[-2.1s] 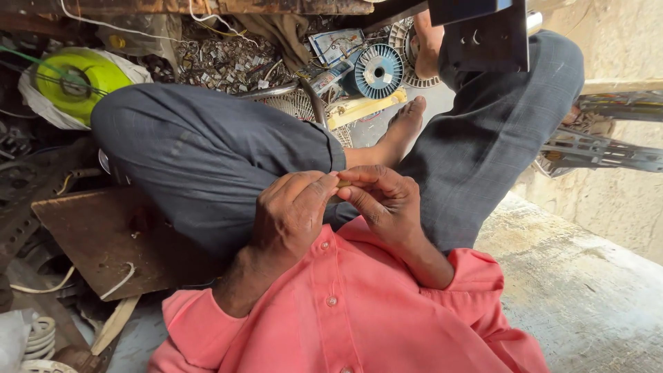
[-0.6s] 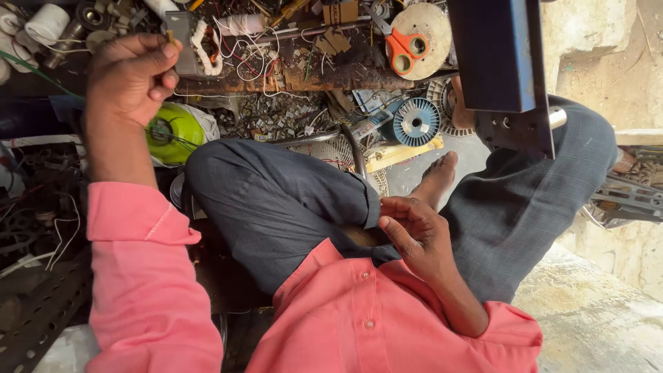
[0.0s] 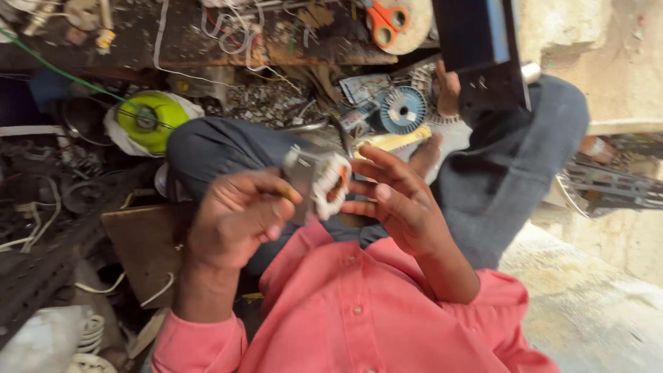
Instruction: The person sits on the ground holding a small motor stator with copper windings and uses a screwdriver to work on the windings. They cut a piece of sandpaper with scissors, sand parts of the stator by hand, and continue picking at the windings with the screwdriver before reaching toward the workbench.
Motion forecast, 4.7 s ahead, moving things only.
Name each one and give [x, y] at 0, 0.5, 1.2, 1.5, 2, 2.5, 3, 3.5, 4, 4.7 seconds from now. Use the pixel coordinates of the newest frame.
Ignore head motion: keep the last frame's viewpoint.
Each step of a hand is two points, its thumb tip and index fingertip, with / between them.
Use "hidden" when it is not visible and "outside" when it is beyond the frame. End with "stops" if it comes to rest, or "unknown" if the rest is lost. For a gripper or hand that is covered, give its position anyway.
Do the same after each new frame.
small motor stator with copper windings and white wrapping: [315, 185] [375, 244] [414, 299] [408, 299] [407, 291] [408, 298] [419, 286] [416, 265] [413, 264] [407, 263]
small yellow-brown strip: [284, 191] [313, 243] [352, 314] [379, 325] [378, 332] [377, 339] [354, 272] [399, 280] [400, 265] [401, 245]
left hand: [280, 200]/[287, 192] [361, 281]/[366, 267] [344, 309]/[344, 297] [362, 320]/[371, 315] [367, 320]/[353, 322] [364, 339]/[368, 329] [344, 273]/[353, 260] [378, 282]/[396, 269] [365, 267]/[381, 252] [390, 259]/[398, 244]
right hand: [382, 189]/[367, 152] [399, 240]/[376, 202] [423, 287]/[399, 252] [415, 296]/[391, 256] [411, 255]/[380, 260] [413, 294]/[377, 271] [426, 301]/[389, 262] [422, 282]/[384, 245] [420, 276]/[384, 243] [409, 277]/[380, 242]

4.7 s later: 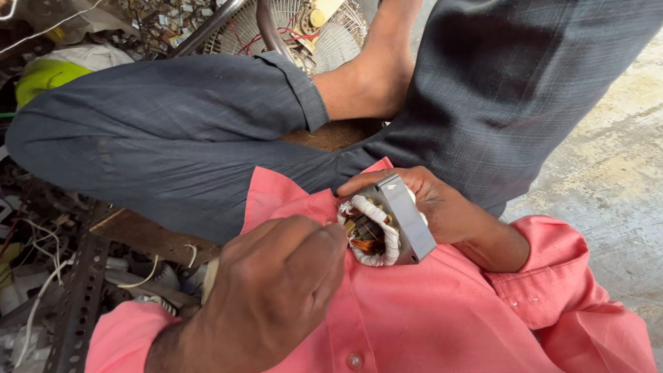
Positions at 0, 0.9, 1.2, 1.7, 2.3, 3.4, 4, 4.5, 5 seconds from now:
small motor stator with copper windings and white wrapping: [386, 222] [379, 220] [378, 221] [384, 223] [380, 222] [382, 223] [355, 224] [353, 217] [353, 213]
left hand: [338, 254]/[338, 232] [329, 255]/[327, 258] [334, 258]/[330, 260] [342, 252]/[330, 257] [344, 259]/[341, 258] [345, 259]/[348, 243] [323, 232]/[318, 237] [313, 222]/[310, 216] [319, 231]/[315, 237]
right hand: [388, 249]/[343, 198] [368, 239]/[336, 194] [366, 229]/[336, 193] [382, 249]/[341, 195] [375, 250]/[337, 198] [374, 251]/[335, 190] [346, 217]/[330, 179] [344, 211]/[327, 174] [345, 208]/[328, 175]

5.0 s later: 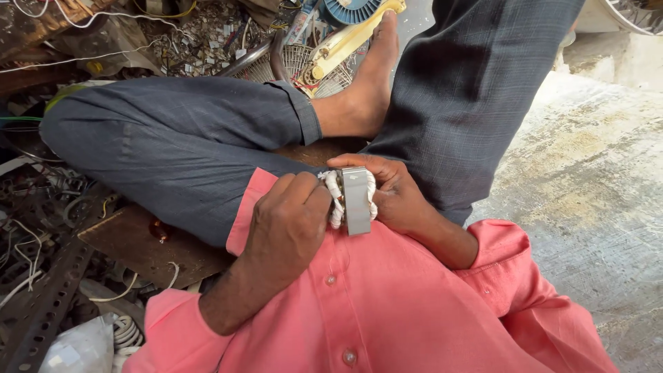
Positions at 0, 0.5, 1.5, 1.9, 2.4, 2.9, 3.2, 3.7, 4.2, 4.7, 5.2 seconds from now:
small motor stator with copper windings and white wrapping: [351, 200] [356, 197] [375, 221] [372, 212] [364, 209] [369, 206] [367, 208] [363, 208] [339, 206] [181, 203] [110, 197]
left hand: [323, 207]/[320, 209] [320, 207]/[317, 199] [346, 223]/[346, 201] [354, 226]/[362, 202] [322, 220]/[324, 207] [328, 213]/[326, 206] [327, 215]/[327, 203] [316, 215]/[319, 207] [269, 245]/[255, 225] [163, 243]/[142, 218] [96, 229]/[88, 210]
right hand: [345, 196]/[333, 166] [349, 192]/[334, 165] [355, 226]/[336, 193] [342, 216]/[327, 192] [355, 224]/[327, 182] [373, 174]/[338, 174] [369, 184]/[337, 171] [357, 191]/[338, 180] [352, 190]/[321, 159] [238, 172]/[215, 129] [142, 195]/[95, 189]

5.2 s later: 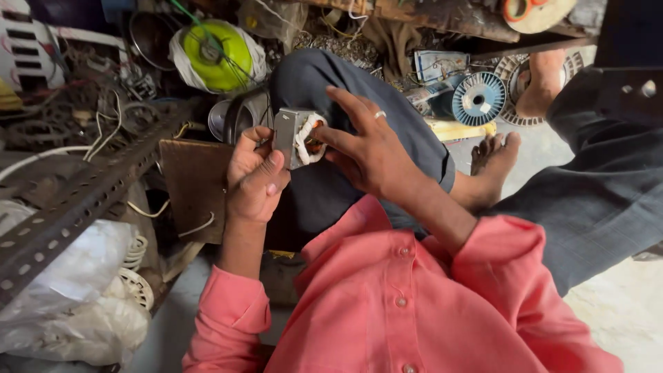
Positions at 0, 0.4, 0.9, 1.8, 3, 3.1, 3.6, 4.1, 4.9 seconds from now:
left hand: [275, 155]/[268, 134] [278, 153]/[268, 99] [292, 153]/[284, 88] [280, 160]/[257, 117] [292, 160]/[259, 100] [298, 169]/[259, 100] [308, 161]/[275, 95] [302, 167]/[273, 95] [313, 167]/[278, 108]
right hand: [332, 155]/[319, 130] [327, 141]/[307, 135] [322, 145]/[316, 130] [316, 139]/[315, 129] [320, 134]/[317, 126] [317, 137]/[314, 125] [319, 137]/[325, 120] [340, 153]/[336, 139] [329, 153]/[320, 134]

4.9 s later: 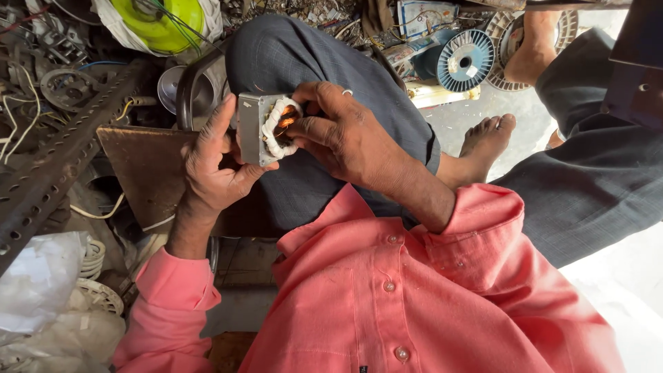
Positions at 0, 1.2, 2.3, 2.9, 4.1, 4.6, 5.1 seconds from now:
small motor stator with copper windings and white wrapping: [268, 128] [273, 128] [269, 128] [261, 121] [251, 109] [257, 98] [262, 107]
left hand: [278, 164]/[228, 95] [279, 157]/[235, 96] [281, 161]/[225, 92] [274, 153]/[221, 92] [216, 97]/[232, 94] [240, 132]/[241, 101] [256, 146]/[238, 104]
right hand: [296, 149]/[283, 128] [286, 161]/[294, 132] [286, 166]/[289, 132] [292, 157]/[293, 135] [283, 141]/[281, 127] [288, 131]/[289, 124] [288, 122]/[290, 116]

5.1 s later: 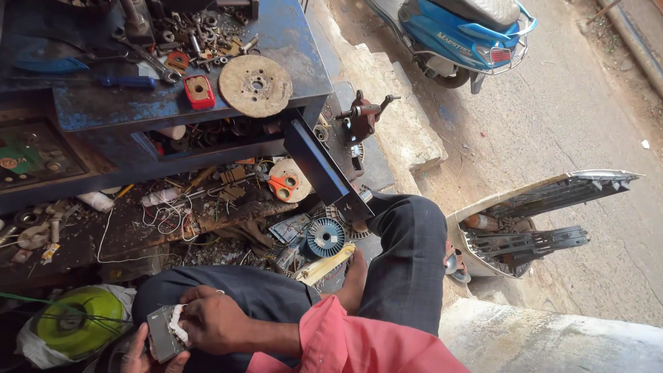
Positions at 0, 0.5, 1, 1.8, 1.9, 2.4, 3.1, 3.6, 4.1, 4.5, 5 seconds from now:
small motor stator with copper windings and white wrapping: [168, 332] [177, 338] [173, 340] [183, 341] [181, 343] [180, 337] [179, 334] [183, 334] [182, 332] stops
left hand: [177, 371]/[152, 344] [190, 364]/[156, 333] [184, 369]/[144, 338] [189, 359]/[148, 343] [185, 356]/[146, 344] [186, 353]/[149, 341] [181, 348]/[151, 338] [186, 352]/[155, 334] [198, 359]/[146, 325] [199, 356]/[146, 324] [197, 349]/[145, 328]
right hand: [184, 327]/[186, 323] [190, 328]/[191, 321] [207, 346]/[182, 341] [205, 342]/[189, 330] [205, 352]/[189, 330] [200, 350]/[190, 329] [200, 345]/[190, 324] stops

